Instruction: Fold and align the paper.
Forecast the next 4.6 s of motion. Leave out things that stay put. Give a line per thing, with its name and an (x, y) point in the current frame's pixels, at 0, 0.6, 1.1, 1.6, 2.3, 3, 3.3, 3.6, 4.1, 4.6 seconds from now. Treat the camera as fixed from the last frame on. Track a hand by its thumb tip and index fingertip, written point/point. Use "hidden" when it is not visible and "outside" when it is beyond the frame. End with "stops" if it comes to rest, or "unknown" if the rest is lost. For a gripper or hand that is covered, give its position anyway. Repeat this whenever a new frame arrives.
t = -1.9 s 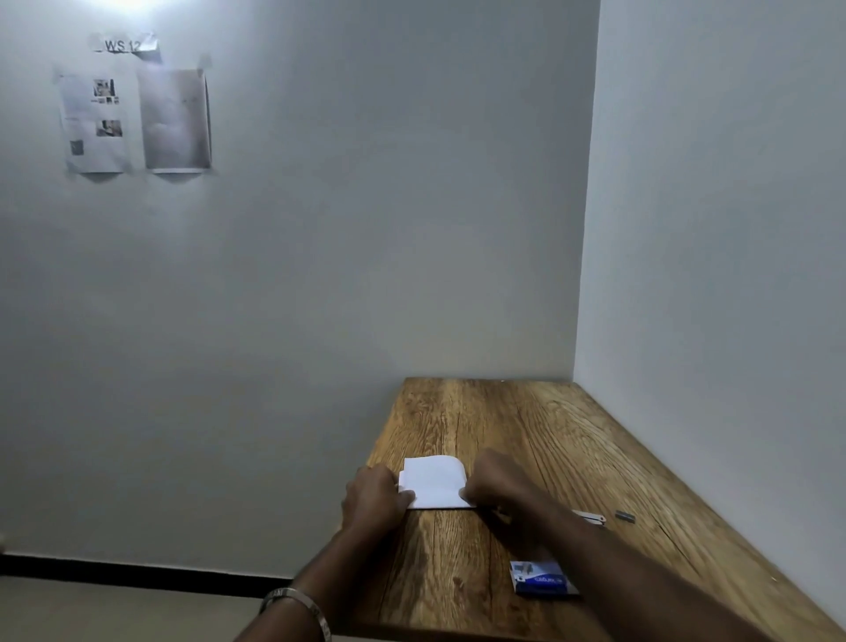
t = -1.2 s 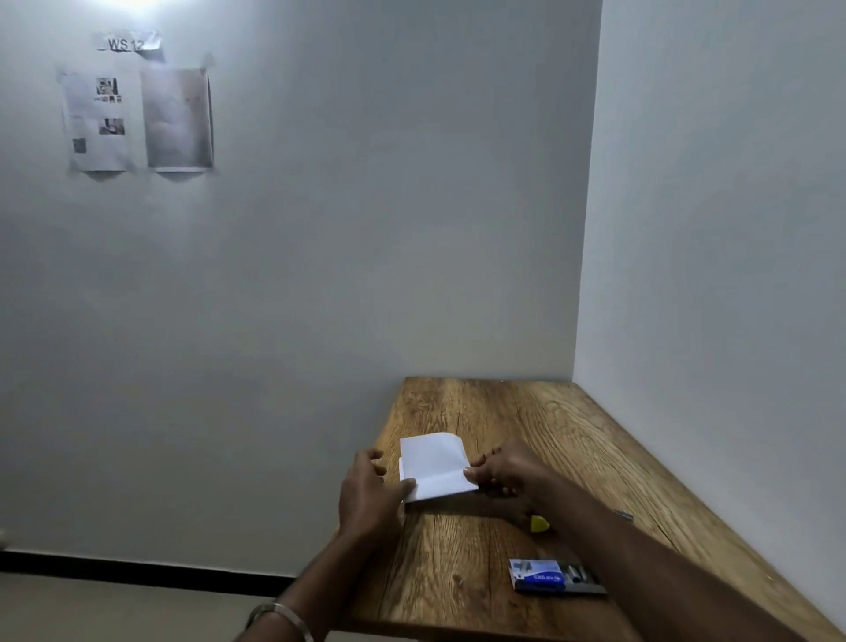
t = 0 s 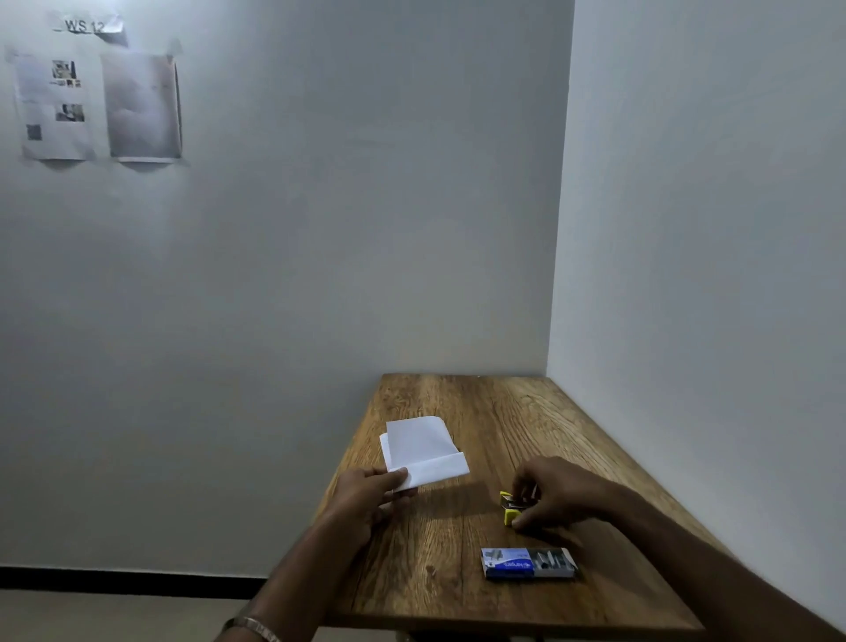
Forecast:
folded white paper: (423, 451) (416, 434) (425, 436) (440, 438) (446, 440) (443, 436) (429, 437) (423, 441) (423, 446) (426, 448)
yellow and silver stapler: (521, 510) (497, 473) (495, 492) (491, 485) (488, 483) (491, 472) (511, 479) (532, 489) (536, 511) (531, 513)
left hand: (409, 477)/(404, 483) (409, 462)/(400, 468) (420, 464)/(410, 469) (438, 467)/(427, 470) (443, 470)/(435, 474) (443, 465)/(435, 470) (427, 464)/(420, 471) (419, 470)/(412, 475) stops
right hand: (509, 518)/(508, 488) (473, 490)/(477, 479) (470, 443)/(469, 487) (459, 448)/(457, 471) (453, 453)/(457, 467) (466, 428)/(455, 461) (491, 472)/(487, 481) (522, 507)/(511, 484) (528, 526)/(515, 497) (510, 466)/(506, 447)

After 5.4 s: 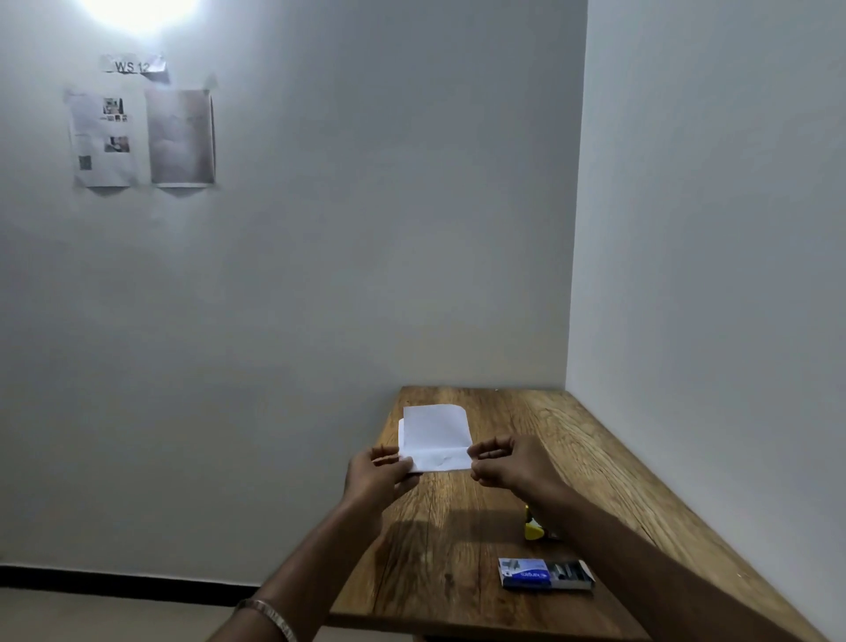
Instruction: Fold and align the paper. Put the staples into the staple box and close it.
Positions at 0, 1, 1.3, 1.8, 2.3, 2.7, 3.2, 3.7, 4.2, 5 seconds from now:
folded white paper: (435, 438) (426, 463) (426, 455) (425, 426) (422, 401) stops
left hand: (412, 467)/(400, 455) (402, 476)/(400, 467) (402, 466)/(404, 461) (403, 433)/(405, 432) (405, 408)/(405, 408) (405, 405)/(402, 401) (417, 432)/(416, 429) (419, 483)/(422, 483) (425, 516)/(433, 509) (495, 525)/(497, 521)
right hand: (475, 468)/(472, 454) (460, 479)/(454, 472) (454, 466)/(449, 463) (448, 436)/(443, 435) (443, 409)/(439, 408) (445, 406)/(439, 398) (443, 436)/(445, 439) (455, 485)/(457, 490) (465, 522)/(466, 524) (574, 474)/(571, 464)

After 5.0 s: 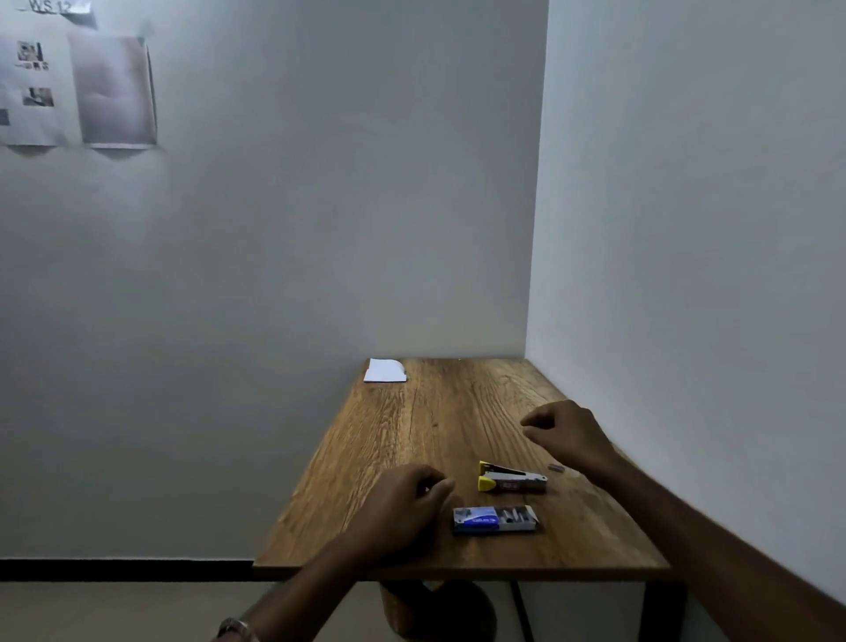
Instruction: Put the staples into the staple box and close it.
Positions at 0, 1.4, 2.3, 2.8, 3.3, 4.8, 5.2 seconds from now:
small strip of staples: (556, 467) (497, 474) hidden hidden hidden hidden hidden
left hand: (450, 478)/(453, 475) (483, 520)/(477, 499) (483, 522)/(476, 500) (483, 523)/(476, 501) (483, 522)/(476, 500) (482, 523)/(475, 495) (473, 520)/(470, 494)
right hand: (524, 429)/(522, 421) (500, 483)/(495, 471) (499, 498)/(490, 480) (496, 512)/(489, 498) (501, 507)/(496, 499) (529, 525)/(520, 503) (530, 519)/(519, 505)

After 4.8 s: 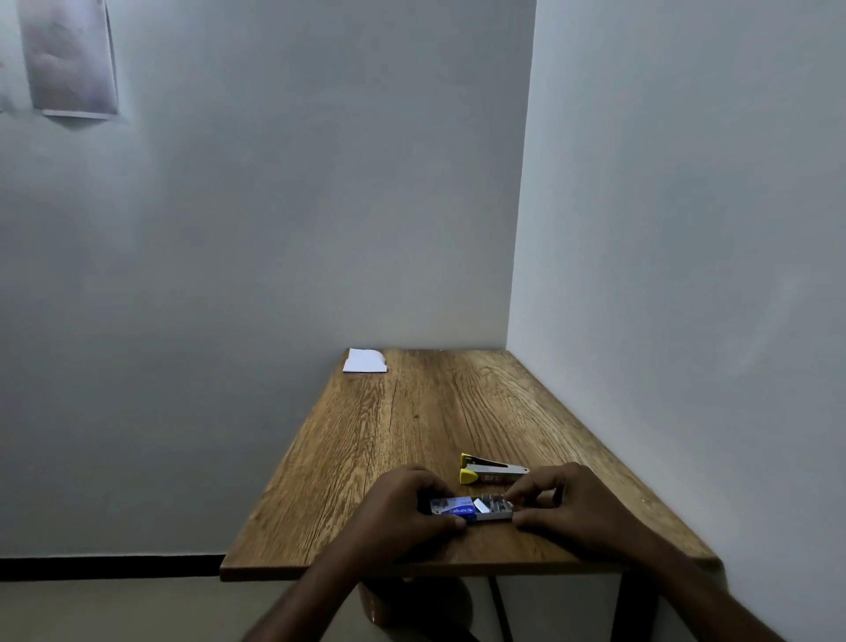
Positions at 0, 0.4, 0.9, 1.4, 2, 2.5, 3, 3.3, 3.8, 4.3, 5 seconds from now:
blue staple box: (469, 508) (467, 509) (464, 510) (463, 509) (460, 509) (464, 510) (461, 510) (457, 509) (452, 507) (452, 508) (487, 450)
left hand: (463, 518)/(457, 489) (455, 515)/(451, 488) (456, 516)/(454, 491) (456, 516)/(452, 490) (456, 517)/(451, 491) (456, 516)/(452, 492) (456, 516)/(452, 492) (457, 516)/(452, 491) (457, 519)/(455, 495) (458, 519)/(456, 492) (469, 453)/(472, 434)
right hand: (511, 519)/(502, 496) (512, 512)/(501, 499) (500, 512)/(492, 502) (493, 506)/(487, 491) (501, 513)/(489, 511) (500, 501)/(491, 484) (492, 511)/(484, 499) (481, 509)/(474, 498) (475, 514)/(470, 492) (474, 515)/(459, 486) (497, 457)/(499, 444)

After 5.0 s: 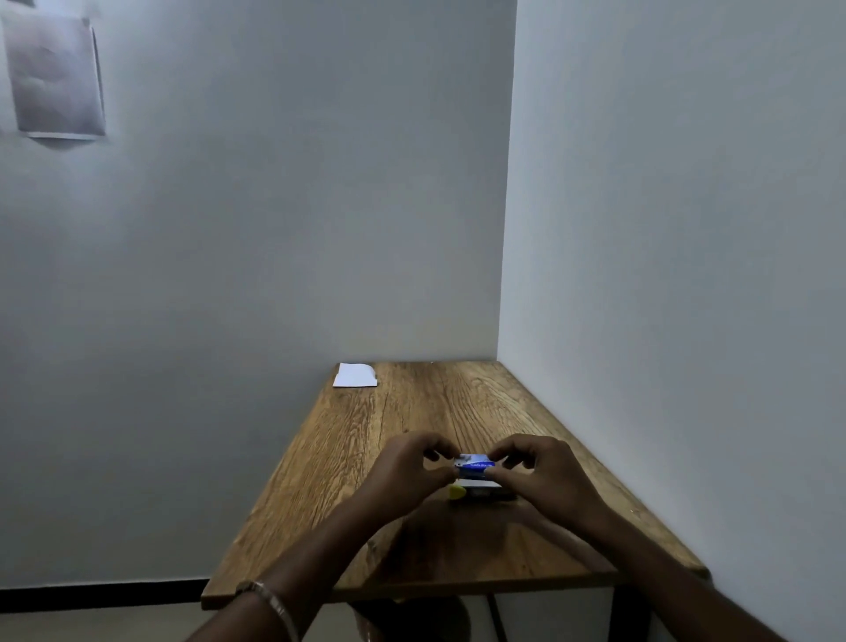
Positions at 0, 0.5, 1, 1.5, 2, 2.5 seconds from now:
yellow and silver stapler: (481, 490) (483, 486) (479, 480) (461, 440) (448, 391) (447, 368)
blue staple box: (475, 465) (477, 477) (477, 472) (461, 442) (450, 402) (451, 373)
left hand: (457, 468)/(460, 449) (460, 486)/(462, 466) (458, 481)/(460, 466) (445, 451)/(446, 438) (441, 406)/(440, 398) (444, 378)/(442, 372)
right hand: (485, 472)/(487, 459) (492, 488)/(489, 471) (491, 481)/(487, 469) (477, 449)/(470, 442) (466, 406)/(459, 401) (462, 380)/(458, 374)

